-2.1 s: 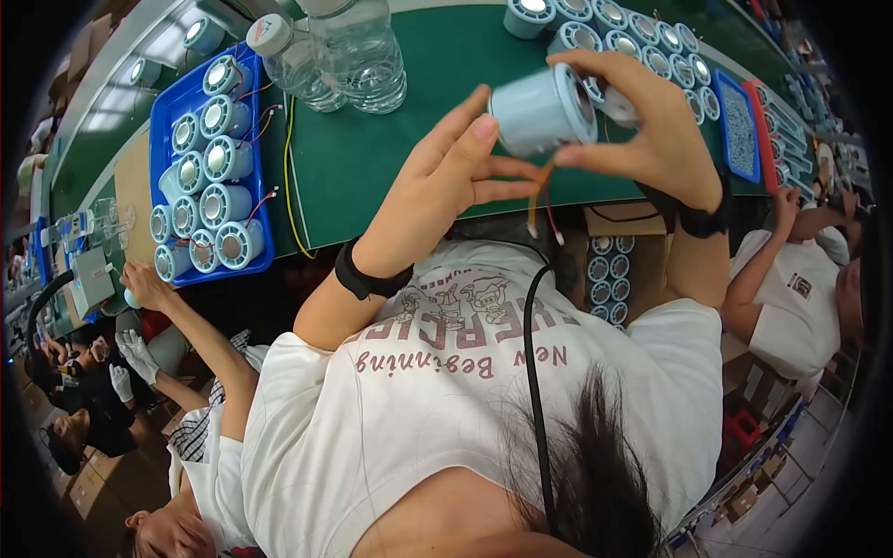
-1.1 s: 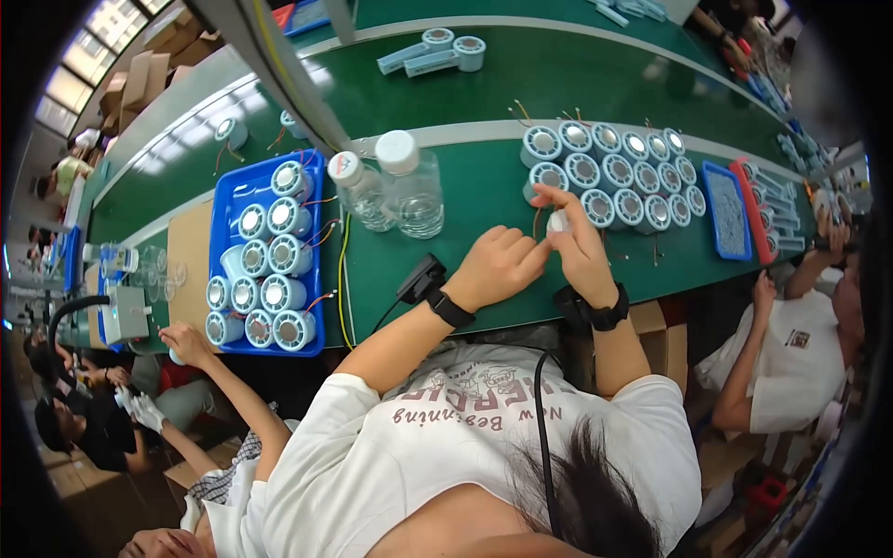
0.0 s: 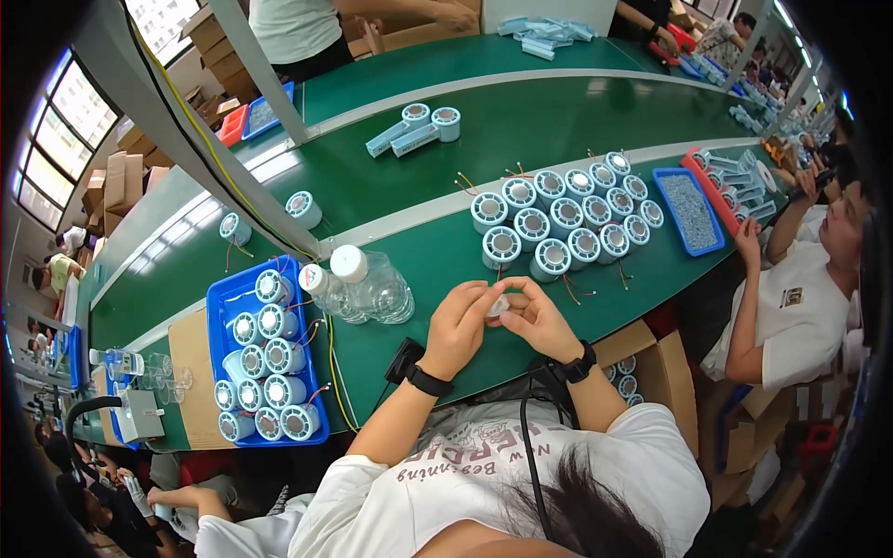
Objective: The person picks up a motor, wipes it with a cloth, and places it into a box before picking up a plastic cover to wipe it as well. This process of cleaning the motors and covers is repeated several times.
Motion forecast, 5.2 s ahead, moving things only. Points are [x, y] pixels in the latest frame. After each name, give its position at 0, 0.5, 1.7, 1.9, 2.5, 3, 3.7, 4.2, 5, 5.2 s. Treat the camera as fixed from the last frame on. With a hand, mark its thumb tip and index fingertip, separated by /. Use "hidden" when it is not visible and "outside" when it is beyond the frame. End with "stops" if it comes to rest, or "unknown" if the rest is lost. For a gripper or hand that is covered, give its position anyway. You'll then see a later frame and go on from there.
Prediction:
white wiping cloth: [498, 306] [498, 332] [495, 342] [490, 342] [497, 340] [503, 338] [490, 337] [477, 337] [489, 376] [487, 376]
light blue motor with wires: [303, 209] [303, 209] [303, 209] [303, 209] [303, 209] [303, 209] [440, 165] [477, 287] [526, 343] [523, 345]
left hand: [485, 310]/[500, 288] [491, 324]/[499, 320] [488, 330]/[490, 336] [487, 331]/[492, 335] [497, 355]/[502, 358] [513, 335]/[501, 336] [516, 330]/[507, 331] [488, 330]/[461, 285] [540, 388]/[494, 313] [537, 396]/[490, 319]
right hand: [507, 306]/[501, 293] [508, 291]/[507, 324] [500, 317]/[498, 347] [500, 315]/[492, 348] [507, 368]/[491, 377] [556, 293]/[535, 278] [457, 161]/[422, 155] [513, 299]/[469, 246] [576, 378]/[529, 291] [576, 383]/[523, 293]

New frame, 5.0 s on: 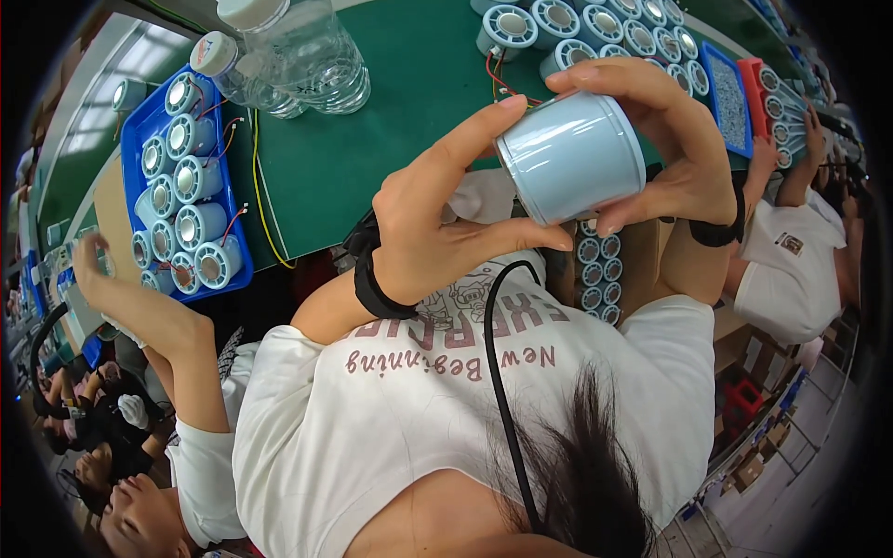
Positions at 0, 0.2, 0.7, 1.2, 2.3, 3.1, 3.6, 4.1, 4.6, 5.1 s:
white wiping cloth: [479, 198] [476, 198] [461, 205] [487, 243] [464, 187] [514, 175] [471, 196] [431, 218] [392, 211] [354, 205]
light blue motor with wires: [571, 156] [568, 157] [546, 161] [562, 165] [564, 155] [632, 250] [459, 153] [323, 161] [320, 163] [297, 176]
left hand: [549, 232]/[508, 95] [544, 244]/[500, 102] [528, 228]/[506, 127] [495, 126]/[540, 213] [544, 233]/[490, 136] [538, 170]/[565, 146] [507, 292]/[511, 307] [469, 225]/[485, 228] [356, 169]/[318, 134] [316, 181]/[289, 157]
right hand: [605, 234]/[574, 77] [606, 242]/[569, 75] [613, 258]/[537, 63] [624, 162]/[548, 93] [589, 237]/[556, 68] [626, 270]/[643, 233] [459, 183]/[427, 125] [517, 27]/[498, 4] outside outside

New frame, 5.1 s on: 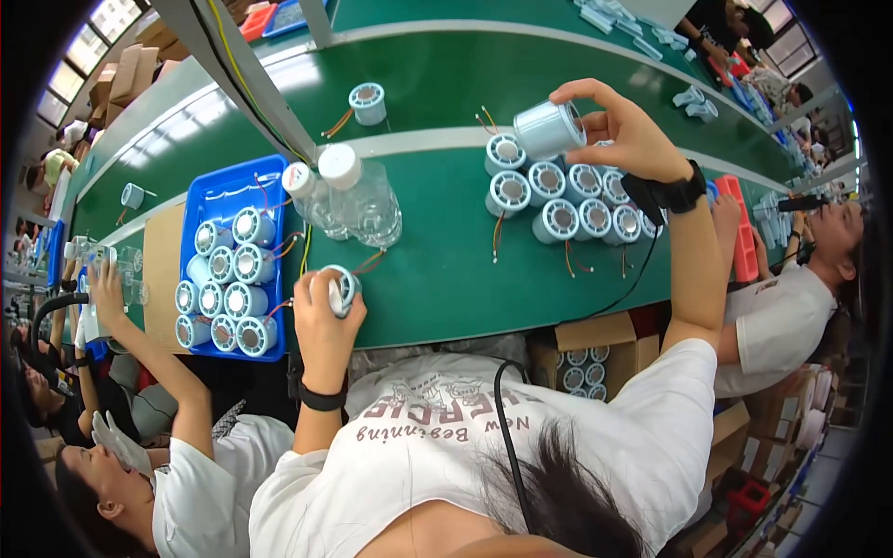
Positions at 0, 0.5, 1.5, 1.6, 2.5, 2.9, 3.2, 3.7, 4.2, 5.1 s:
white wiping cloth: [381, 322] [355, 313] [446, 318] [462, 314] [474, 321] [473, 318] [467, 321] [418, 320] [428, 327] [447, 340]
light blue motor with wires: [336, 289] [327, 271] stops
light blue motor with wires: [548, 130] [513, 275] [496, 323] [526, 330] [562, 393] [564, 378] hidden hidden hidden hidden
light blue motor with wires: [367, 103] [367, 103] [367, 103] [367, 103] [367, 103] [438, 97] [478, 96] [526, 98] [508, 117] [512, 314]
left hand: [350, 296]/[333, 273] [393, 295]/[344, 245] [484, 324]/[495, 310] [493, 328]/[509, 317] [487, 311]/[503, 292] [484, 309]/[505, 295] [479, 309]/[502, 292] [438, 319]/[454, 305] [437, 306]/[442, 278] [493, 357]/[466, 291]
right hand: [574, 158]/[556, 100] [553, 301]/[538, 233] [529, 367]/[514, 255] [547, 351]/[545, 272] [557, 406]/[557, 378] [559, 390]/[561, 366] [626, 314]/[631, 287] [543, 104]/[513, 73] [530, 144]/[517, 84] [548, 377]/[529, 252]

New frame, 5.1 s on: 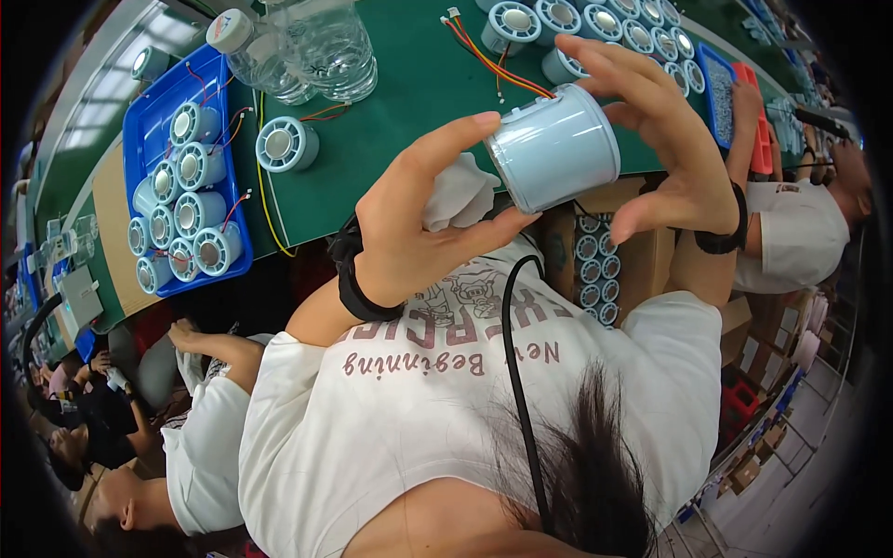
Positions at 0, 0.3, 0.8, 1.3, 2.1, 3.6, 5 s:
white wiping cloth: [458, 194] [454, 185] [462, 197] [472, 198] [486, 192] [420, 159] [429, 186]
light blue motor with wires: [554, 148] [555, 159] [542, 176] [605, 274] [572, 282] hidden hidden
light blue motor with wires: [174, 28] [174, 28] [174, 28] [174, 28] [174, 28] [491, 49] [523, 138]
left hand: [518, 216]/[483, 117] [531, 246]/[482, 103] [526, 237]/[494, 146] [482, 150]/[489, 175] [490, 146]/[476, 185] [471, 137]/[425, 65] [504, 197]/[458, 90]
right hand: [611, 240]/[570, 66] [596, 231]/[560, 96] [569, 236]/[548, 100] [600, 279]/[614, 270] [566, 278]/[575, 292] [552, 119]/[496, 2] [571, 183]/[524, 70]

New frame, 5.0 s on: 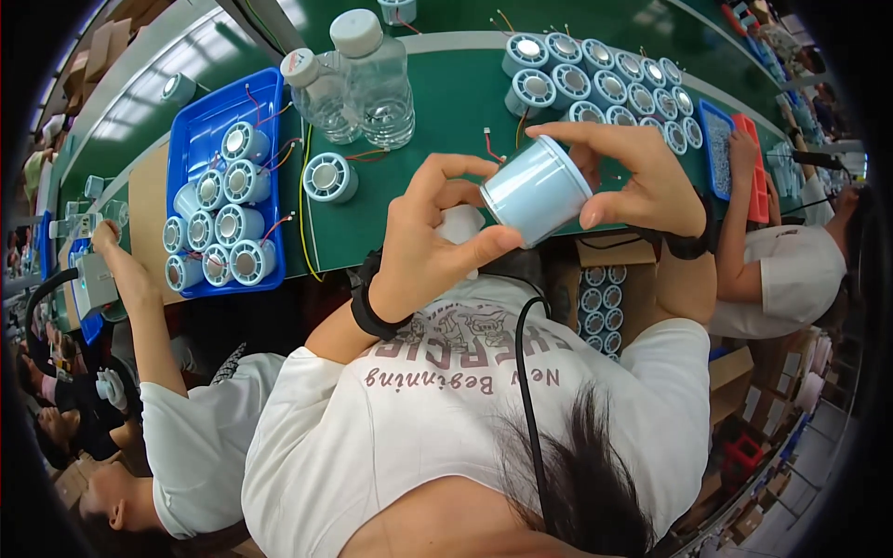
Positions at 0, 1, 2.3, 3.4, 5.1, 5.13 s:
white wiping cloth: [459, 227] [491, 304] [521, 245] [444, 256] [483, 204] [482, 201]
light blue motor with wires: [536, 191] [562, 227] [567, 354] hidden hidden hidden
light blue motor with wires: [398, 8] [398, 8] [398, 8] [547, 11] [552, 168] [553, 172]
left hand: [519, 240]/[487, 151] [499, 190]/[557, 232] [520, 161]/[534, 154] [445, 208]/[464, 178] [517, 206]/[521, 123] [517, 206]/[517, 118]
right hand: [572, 229]/[540, 136] [611, 218]/[547, 167] [552, 353]/[574, 354] [554, 21]/outside [593, 192]/[562, 114] [589, 207]/[562, 117]

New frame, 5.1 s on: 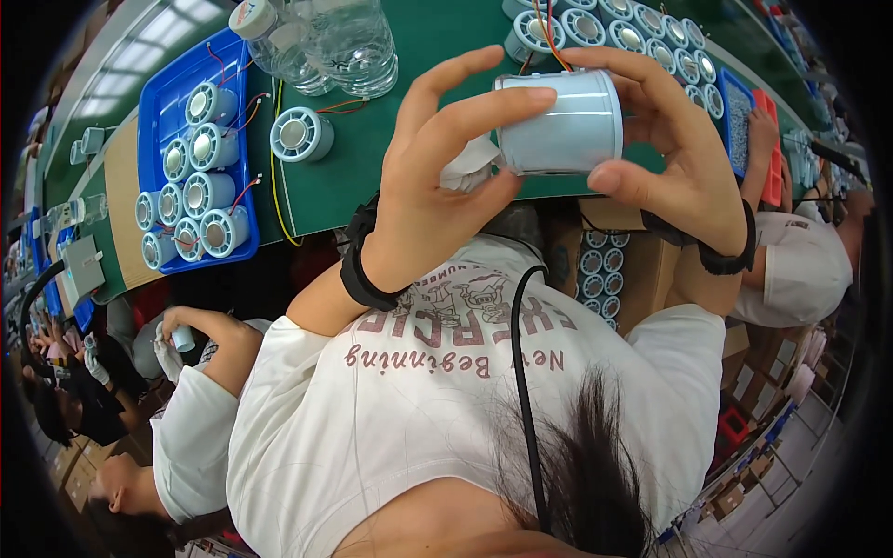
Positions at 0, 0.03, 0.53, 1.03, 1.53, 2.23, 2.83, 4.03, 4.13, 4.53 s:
white wiping cloth: [470, 163] [469, 160] [508, 173] [544, 199] [506, 177] [366, 203] [414, 181] [504, 219] [506, 228] [521, 213]
light blue motor with wires: [558, 123] [559, 128] [647, 201] [561, 341] [588, 333] hidden hidden hidden hidden hidden
light blue motor with wires: hidden hidden outside outside outside outside outside [584, 154] [579, 158] [608, 210]
left hand: [513, 165]/[522, 65] [513, 165]/[516, 60] [546, 185]/[534, 72] [572, 195]/[581, 117] [537, 181]/[544, 109] [395, 172]/[359, 105] [458, 164]/[432, 91] [566, 181]/[559, 128] [552, 163]/[563, 146] [556, 161]/[562, 194]
right hand: [612, 161]/[574, 60] [605, 178]/[574, 63] [642, 249]/[670, 199] [556, 341]/[573, 337] [583, 318]/[607, 306] outside outside [609, 232]/[603, 103] [601, 233]/[605, 95] [618, 249]/[620, 191]

